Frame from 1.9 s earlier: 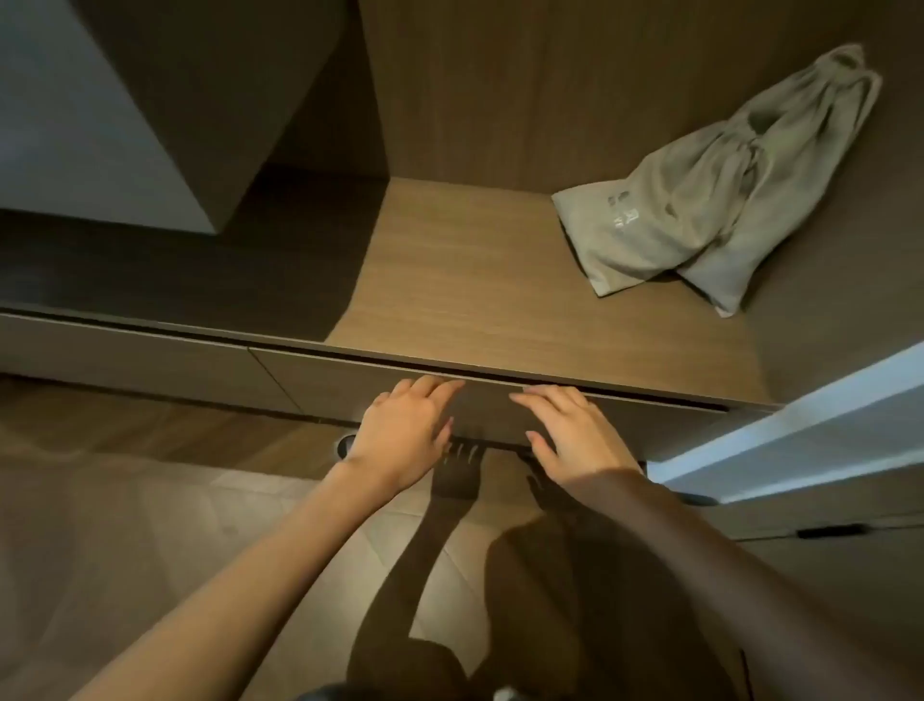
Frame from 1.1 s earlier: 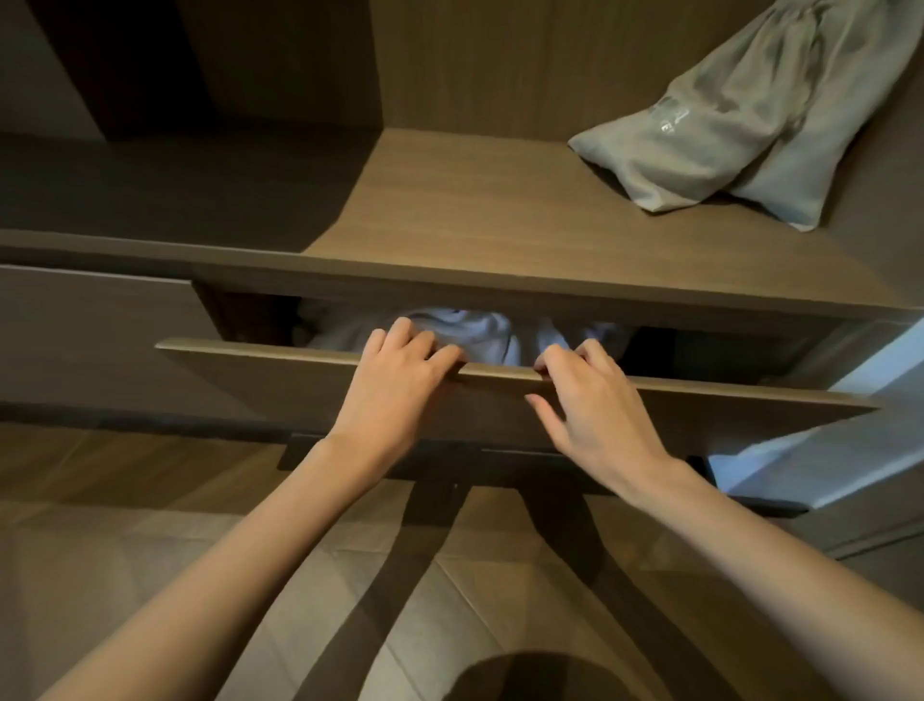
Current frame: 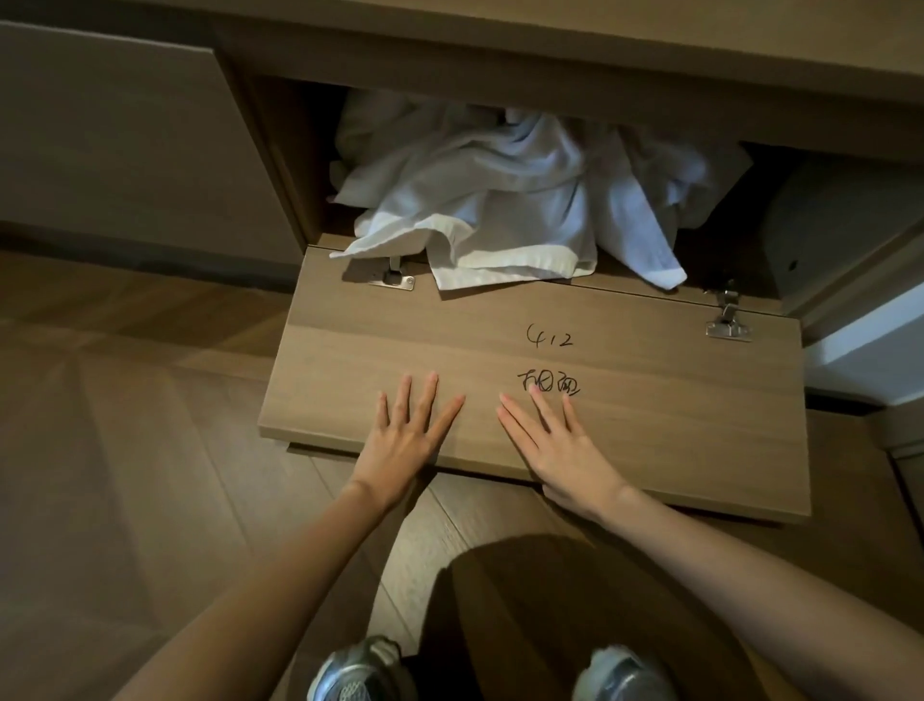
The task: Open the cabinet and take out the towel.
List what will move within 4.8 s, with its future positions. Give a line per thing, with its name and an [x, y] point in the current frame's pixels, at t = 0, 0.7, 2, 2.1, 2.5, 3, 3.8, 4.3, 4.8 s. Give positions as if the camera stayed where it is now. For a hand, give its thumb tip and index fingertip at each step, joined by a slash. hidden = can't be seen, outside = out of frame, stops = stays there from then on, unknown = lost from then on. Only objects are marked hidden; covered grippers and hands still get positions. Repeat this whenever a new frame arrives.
wooden drop-down cabinet door: [537, 379] [542, 351] stops
white towel: [498, 217] [498, 217] [492, 239] [505, 243] [480, 244] [486, 244] [511, 319] [599, 301] [586, 404]
crumpled white linen bundle: [397, 145] [397, 145] [397, 145] [397, 145] [397, 145] [397, 145] [397, 145] [397, 145] [485, 172]
left hand: [401, 453]/[455, 386] [425, 353]/[415, 313] [468, 269]/[432, 189] [476, 287]/[468, 208] [397, 235]/[446, 185] [389, 224]/[426, 174] [459, 268]/[468, 192] [539, 267]/[528, 135] [534, 275]/[535, 191]
right hand: [561, 487]/[513, 406] [477, 267]/[460, 229] [513, 225]/[517, 217] [542, 233]/[545, 225] [559, 232]/[565, 151] [659, 123]/[642, 101] [513, 305]/[530, 197] [754, 192]/[716, 187] [615, 323]/[609, 236]

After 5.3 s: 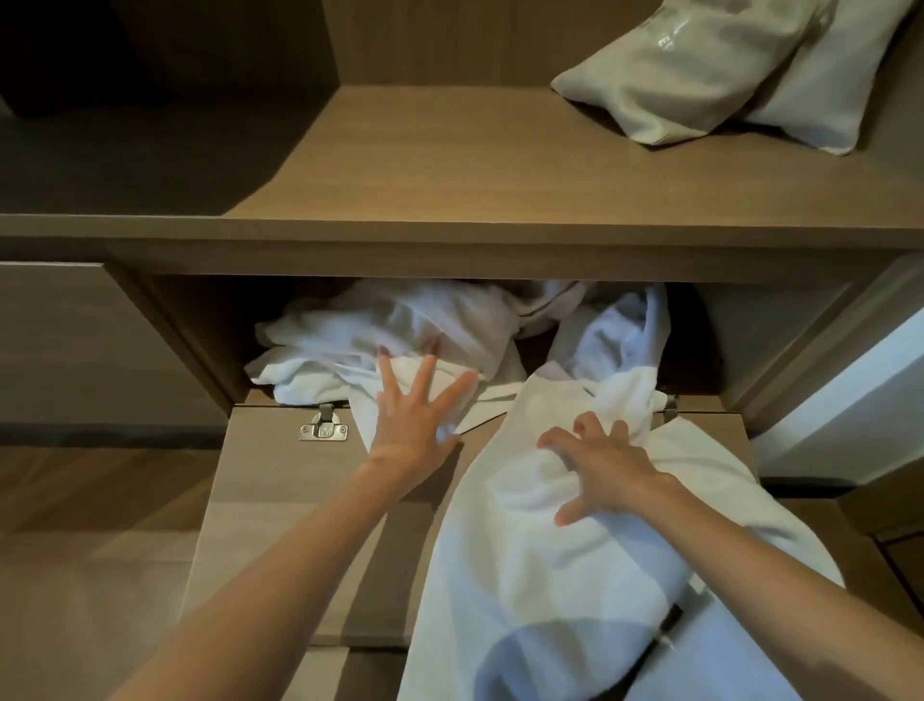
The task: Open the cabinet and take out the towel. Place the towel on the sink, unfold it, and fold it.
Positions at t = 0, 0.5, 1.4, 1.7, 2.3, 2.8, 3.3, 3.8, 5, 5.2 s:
white towel: [563, 556] [578, 546] [549, 534] [512, 563] [514, 591] hidden hidden hidden hidden hidden
left hand: [459, 438]/[472, 371] [448, 365]/[447, 337] [436, 425]/[423, 429] [396, 450]/[399, 418] [533, 456]/[502, 439] unknown
right hand: [555, 519]/[542, 445] [543, 481]/[545, 440] [604, 449]/[654, 411] [570, 487]/[595, 469] [554, 440]/[569, 441] unknown

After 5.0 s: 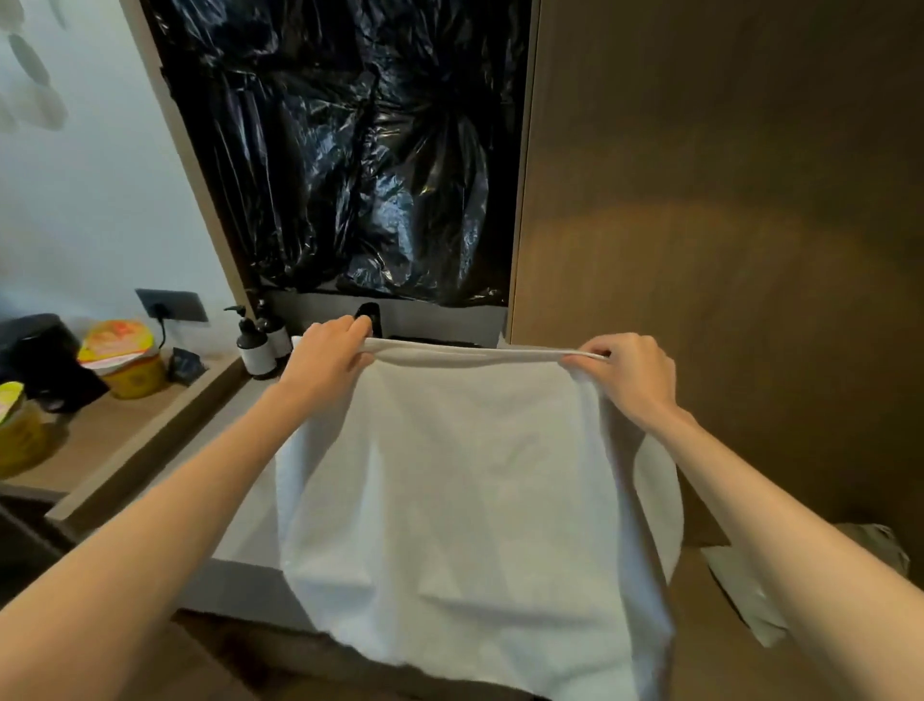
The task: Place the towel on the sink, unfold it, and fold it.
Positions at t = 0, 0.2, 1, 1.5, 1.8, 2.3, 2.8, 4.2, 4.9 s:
white towel: [476, 513] [458, 503] [490, 502] [501, 507] [490, 518] [487, 528] [493, 514] [534, 511] [477, 495]
left hand: [368, 354]/[358, 342] [379, 339]/[373, 330] [431, 392]/[434, 379] [502, 431]/[512, 415] [537, 504]/[546, 474] [533, 538]/[542, 495] [517, 489]/[527, 474] [594, 481]/[579, 486] [379, 493]/[389, 476]
right hand: [561, 354]/[570, 359] [549, 344]/[561, 349] [555, 392]/[564, 401] [568, 423]/[571, 407] [610, 498]/[628, 486] [641, 562]/[656, 567] [540, 511]/[543, 513] [780, 447]/[787, 445] [435, 482]/[441, 450]

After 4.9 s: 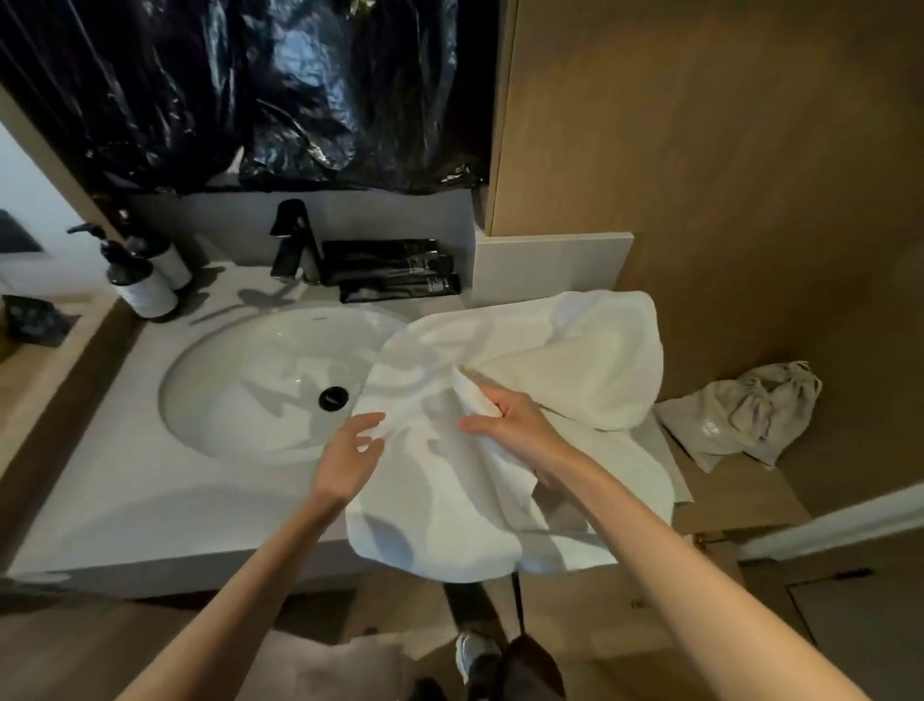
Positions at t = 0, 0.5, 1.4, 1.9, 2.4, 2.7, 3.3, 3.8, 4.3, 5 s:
white towel: [513, 426] [481, 452] [463, 465] [501, 453] [501, 447] [500, 444] [500, 447] [498, 449] [513, 421] [803, 549]
left hand: [380, 439]/[384, 417] [366, 543]/[353, 533] [386, 485]/[373, 442] [452, 469]/[449, 442] [447, 487]/[433, 447] [442, 475]/[434, 440] [435, 443]/[403, 408] [465, 450]/[455, 449] [506, 310]/[499, 319] unknown
right hand: [462, 422]/[455, 381] [419, 531]/[425, 478] [445, 475]/[450, 458] [452, 500]/[462, 458] [449, 481]/[456, 443] [457, 477]/[450, 454] [455, 463]/[480, 420] [472, 467]/[507, 429] [630, 467]/[630, 453] outside

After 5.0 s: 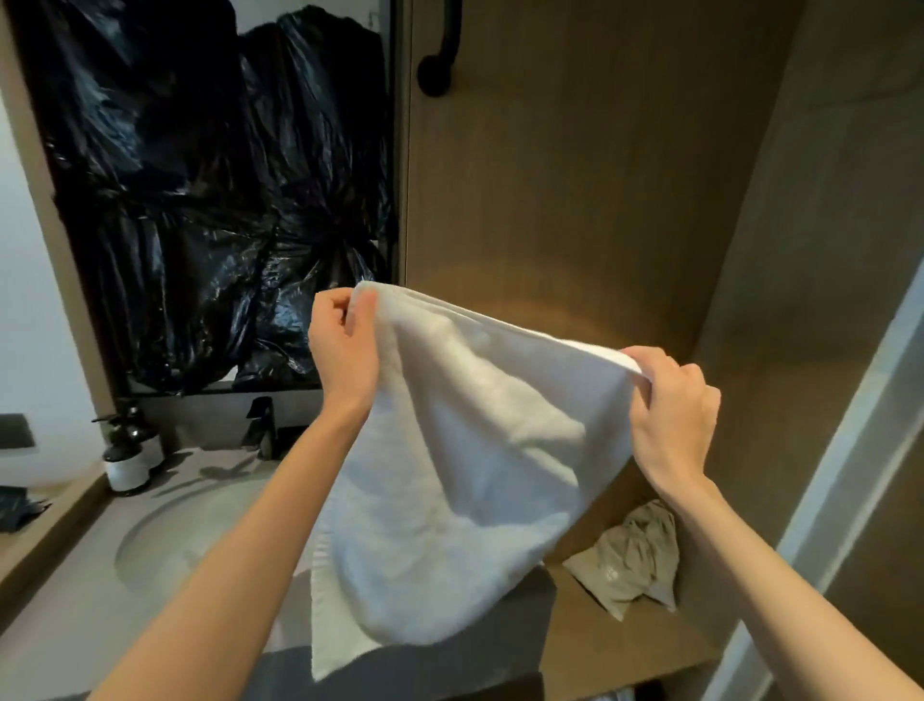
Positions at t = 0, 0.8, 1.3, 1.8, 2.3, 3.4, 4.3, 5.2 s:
white towel: [462, 455] [465, 630] [421, 544] [433, 510] [435, 524] [440, 539] [444, 547] [437, 552]
left hand: [364, 286]/[366, 300] [312, 503]/[311, 515] [328, 454]/[325, 467] [346, 442]/[343, 448] [354, 462]/[358, 472] [423, 512]/[410, 505] [401, 496]/[398, 476] [426, 590]/[419, 578]
right hand: [620, 369]/[621, 357] [567, 498]/[581, 509] [515, 420]/[528, 452] [504, 408]/[506, 433] [500, 436]/[500, 451] [499, 460]/[503, 470] [458, 483]/[453, 471] [545, 578]/[554, 561]

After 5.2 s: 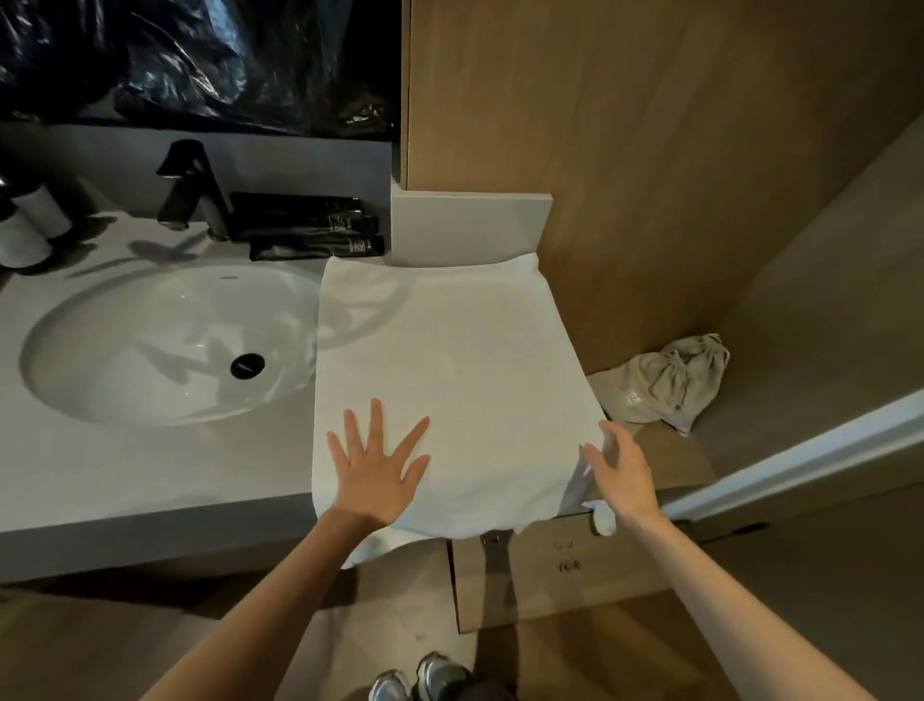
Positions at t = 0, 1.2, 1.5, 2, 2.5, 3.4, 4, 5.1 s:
white towel: [448, 397] [477, 419] [493, 423] [487, 416] [480, 411] [473, 455] [461, 380] [463, 367]
left hand: [429, 449]/[421, 424] [401, 457]/[377, 428] [380, 539]/[312, 542] [362, 539]/[373, 526] [378, 531]/[380, 515] [329, 548]/[338, 533] [321, 405]/[328, 407] [347, 357]/[335, 366]
right hand: [585, 444]/[599, 422] [596, 491]/[607, 464] [615, 509]/[591, 490] [625, 480]/[605, 472] [628, 447]/[608, 437] [656, 516]/[660, 500] [607, 372]/[605, 381] [592, 347]/[589, 366]

